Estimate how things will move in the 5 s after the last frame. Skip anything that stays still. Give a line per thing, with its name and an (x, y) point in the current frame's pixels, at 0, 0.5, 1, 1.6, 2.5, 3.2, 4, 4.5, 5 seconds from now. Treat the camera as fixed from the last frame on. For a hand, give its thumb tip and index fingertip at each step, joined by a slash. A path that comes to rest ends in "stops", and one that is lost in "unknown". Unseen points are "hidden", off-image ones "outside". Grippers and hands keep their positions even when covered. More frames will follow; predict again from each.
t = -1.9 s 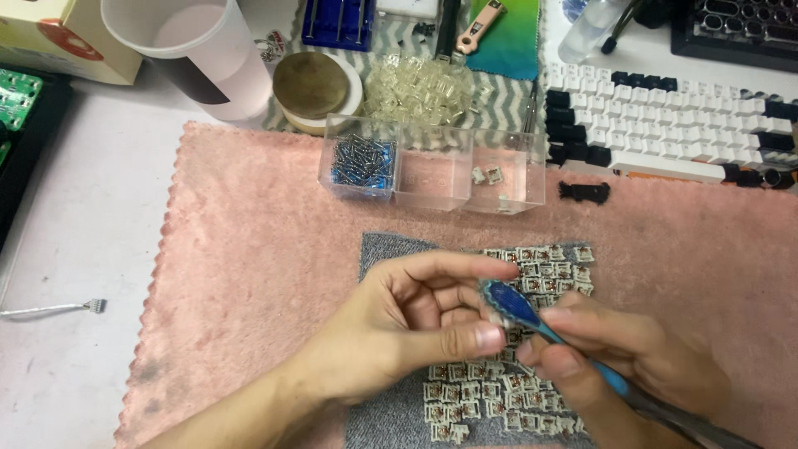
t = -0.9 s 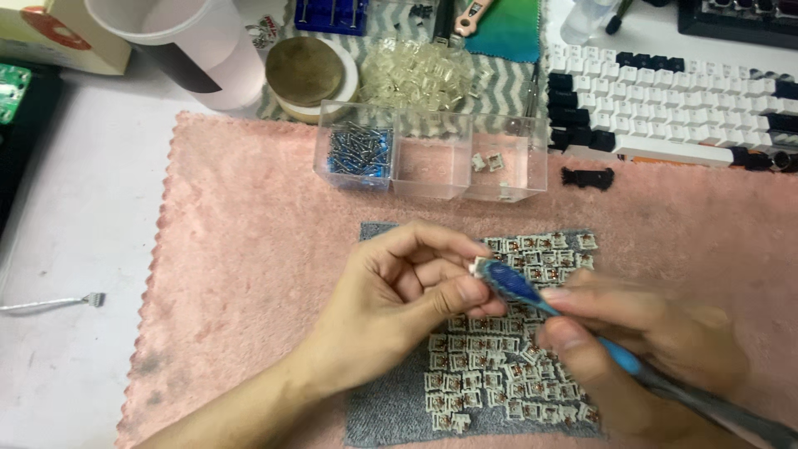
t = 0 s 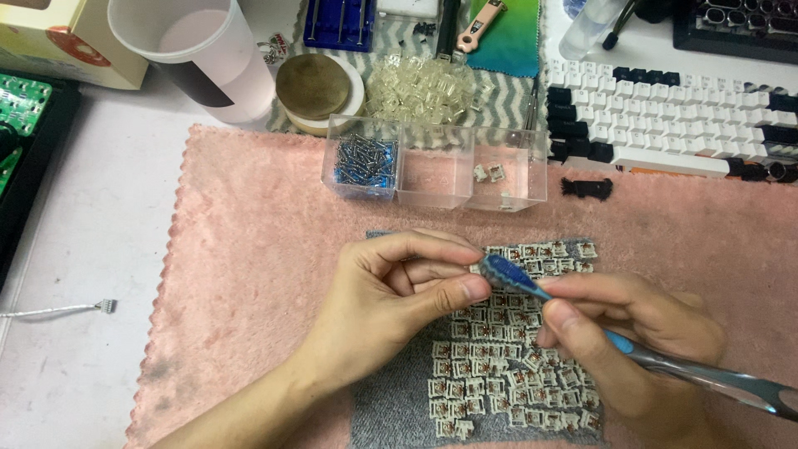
blue and gray toothbrush: (625, 345) (617, 354) (608, 351) (617, 343) (640, 328) (725, 295) (624, 343) (601, 357) (605, 351)
white keyboard switch housing: (476, 268) hidden hidden (465, 255) (456, 248) (488, 184) stops
white keyboard switch housing: hidden hidden hidden hidden hidden (491, 285) (475, 277) (484, 301) (492, 298)
left hand: (476, 297)/(477, 260) (485, 308)/(476, 215) (482, 296)/(478, 235) (459, 263)/(472, 249) (464, 262)/(468, 230) (467, 278)/(475, 256) (468, 304)/(478, 236) (485, 324)/(493, 245) (479, 312)/(492, 237)
right hand: (552, 308)/(546, 279) (553, 320)/(547, 299) (543, 313)/(541, 288) (545, 304)/(547, 275) (572, 280)/(573, 256) (649, 232)/(644, 212) (559, 303)/(547, 282) (539, 321)/(534, 293) (546, 314)/(532, 285)

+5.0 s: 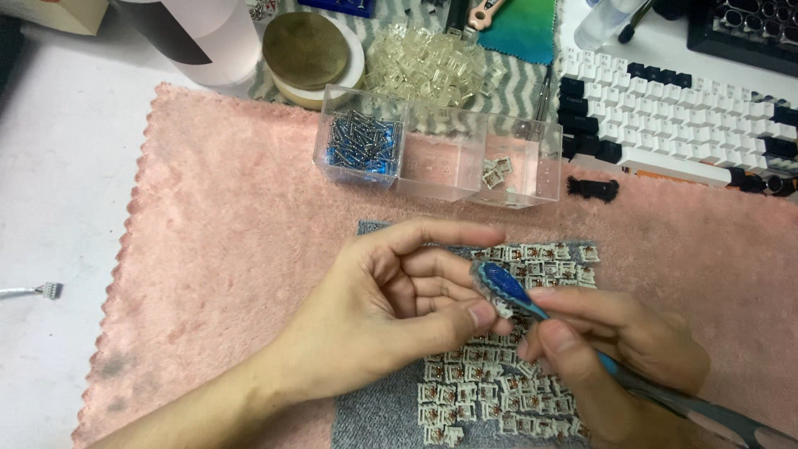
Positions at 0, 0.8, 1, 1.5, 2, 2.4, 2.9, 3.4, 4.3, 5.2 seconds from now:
blue and gray toothbrush: (611, 367) (601, 390) (604, 391) (605, 364) (619, 364) (614, 360) (612, 351) (619, 359) (628, 376) (651, 396)
white keyboard switch housing: (503, 308) (501, 302) (501, 301) (501, 297) (499, 306) (492, 300) (495, 294) (510, 314) hidden (496, 296)
left hand: (487, 323)/(503, 239) (484, 314)/(492, 213) (489, 321)/(491, 208) (491, 324)/(487, 216) (486, 322)/(477, 234) (481, 321)/(470, 234) (481, 321)/(466, 233) (495, 334)/(477, 239) (495, 332)/(482, 238) (486, 314)/(490, 290)
right hand: (550, 323)/(535, 290) (542, 324)/(529, 303) (541, 325)/(534, 299) (544, 321)/(528, 295) (549, 318)/(533, 290) (546, 317)/(530, 291) (549, 317)/(526, 305) (550, 313)/(534, 287) (544, 327)/(532, 309) (569, 333)/(560, 300)

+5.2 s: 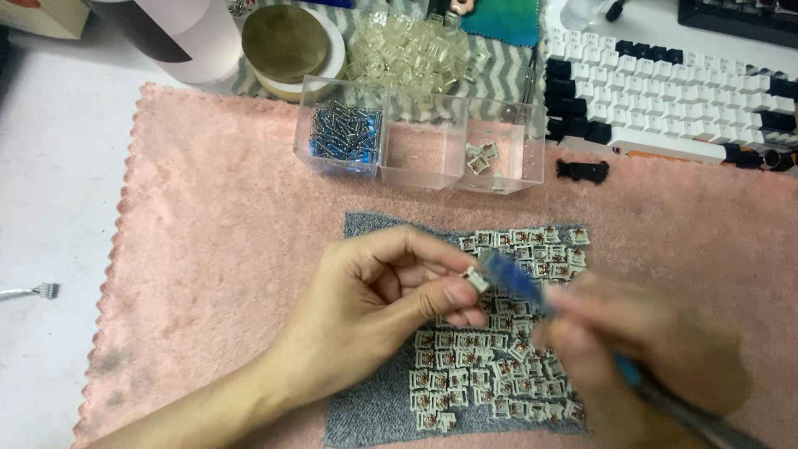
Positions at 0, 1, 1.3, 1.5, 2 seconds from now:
blue and gray toothbrush: (630, 372) (617, 360) (637, 364) (610, 368) (618, 367)
white keyboard switch housing: (476, 279) (483, 298) (475, 263) (481, 281) (461, 278)
left hand: (466, 298)/(472, 274) (469, 303)/(496, 250) (460, 275)/(491, 265) (463, 293)/(491, 283) (457, 310)/(444, 278)
right hand: (550, 313)/(540, 281) (551, 308)/(543, 281) (569, 297)/(566, 276) (559, 317)/(549, 283) (559, 296)/(549, 279)

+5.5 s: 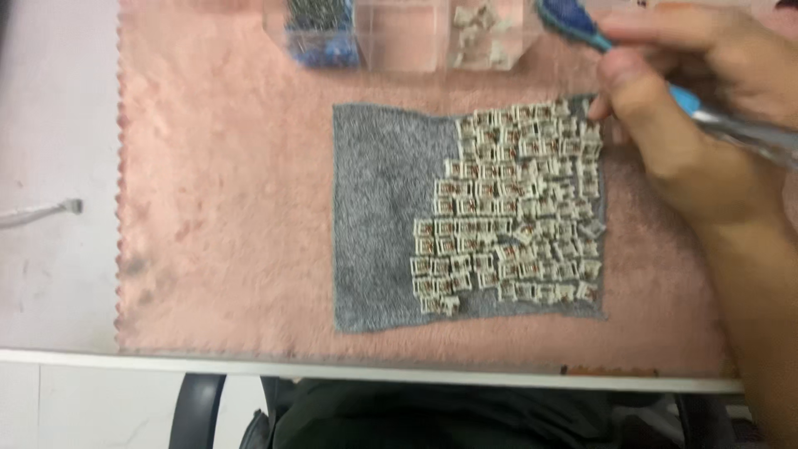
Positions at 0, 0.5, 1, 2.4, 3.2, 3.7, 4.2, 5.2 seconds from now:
blue and gray toothbrush: (692, 106) (675, 107) (691, 113) (602, 182) (611, 184) (603, 168) (619, 159) (642, 158)
white keyboard switch housing: hidden hidden hidden (478, 146) (465, 146) (460, 135) (455, 141) hidden
right hand: (611, 46)/(610, 24) (596, 56)/(598, 29) (587, 82)/(589, 37) (513, 149)/(495, 110) (526, 162)/(496, 135) (516, 150)/(490, 123) (514, 149)/(486, 112) (530, 158)/(501, 138)

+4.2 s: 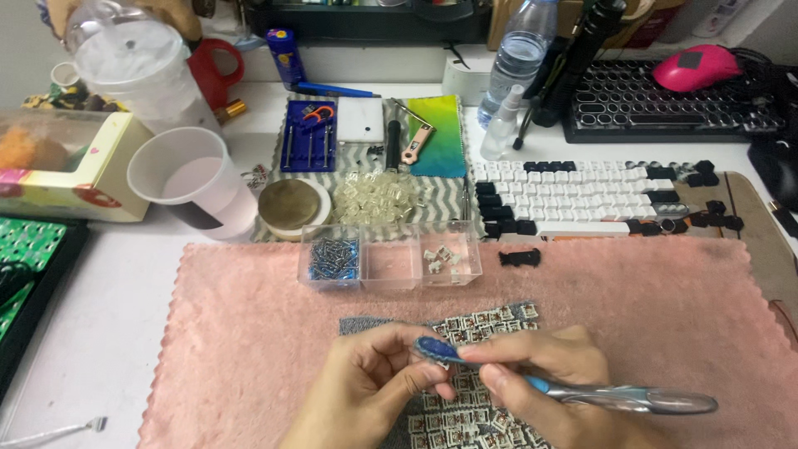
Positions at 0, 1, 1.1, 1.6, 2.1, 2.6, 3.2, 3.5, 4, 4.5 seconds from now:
blue and gray toothbrush: (549, 388) (562, 389) (561, 388) (555, 379) (539, 385) (536, 398) (598, 374) (569, 404) (569, 410) (562, 381)
white keyboard switch housing: (439, 363) hidden hidden hidden (457, 399) (453, 390) (448, 378) (443, 374) (436, 364) (453, 375)
left hand: (442, 370)/(449, 358) (452, 382)/(460, 368) (456, 384)/(463, 367) (458, 408)/(466, 400) (459, 407)/(468, 395) (449, 393)/(460, 373) (450, 389)/(451, 370) (450, 394)/(444, 373) (441, 380)/(447, 361) (455, 397)/(456, 372)
right hand: (481, 376)/(458, 353) (493, 383)/(471, 373) (494, 376)/(473, 368) (492, 394)/(468, 380) (482, 392)/(457, 379) (479, 384)/(461, 366) (547, 336)/(536, 317) (531, 383)/(507, 344) (529, 397)/(502, 353) (532, 368)/(517, 341)

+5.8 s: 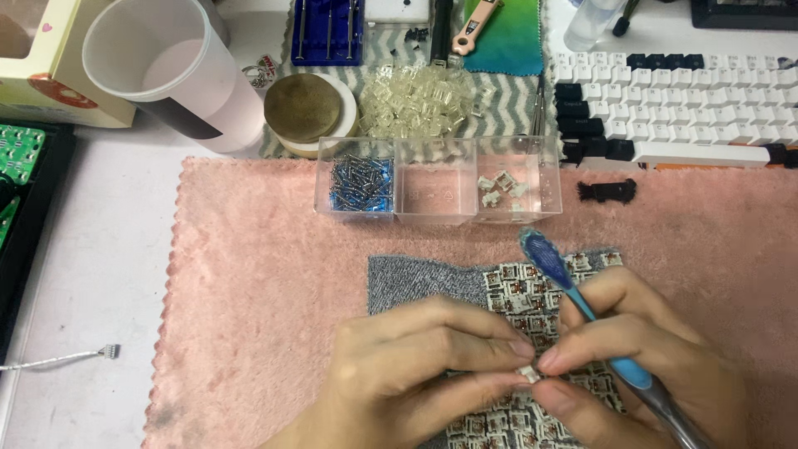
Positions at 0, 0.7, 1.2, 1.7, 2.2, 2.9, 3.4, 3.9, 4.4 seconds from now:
blue and gray toothbrush: (633, 373) (589, 355) (584, 360) (590, 363) (592, 366) (610, 372) (633, 390) (657, 394) (715, 317)
white keyboard switch housing: (529, 374) (522, 346) (516, 352) (522, 359) (523, 361) (527, 358) (533, 375) (520, 342) (513, 334)
left hand: (519, 389)/(522, 363) (506, 356)/(520, 331) (500, 357)/(511, 338) (503, 359)/(520, 339) (506, 359)/(522, 342) (505, 361)/(526, 339) (516, 383)/(537, 359) (498, 356)/(506, 263) (497, 349)/(518, 310)
right hand: (538, 383)/(540, 364) (526, 362)/(527, 354) (524, 365)/(528, 359) (529, 362)/(536, 369) (527, 364)/(535, 373) (544, 367)/(542, 371) (558, 355)/(549, 369) (610, 378)/(619, 349) (655, 271)/(653, 247)

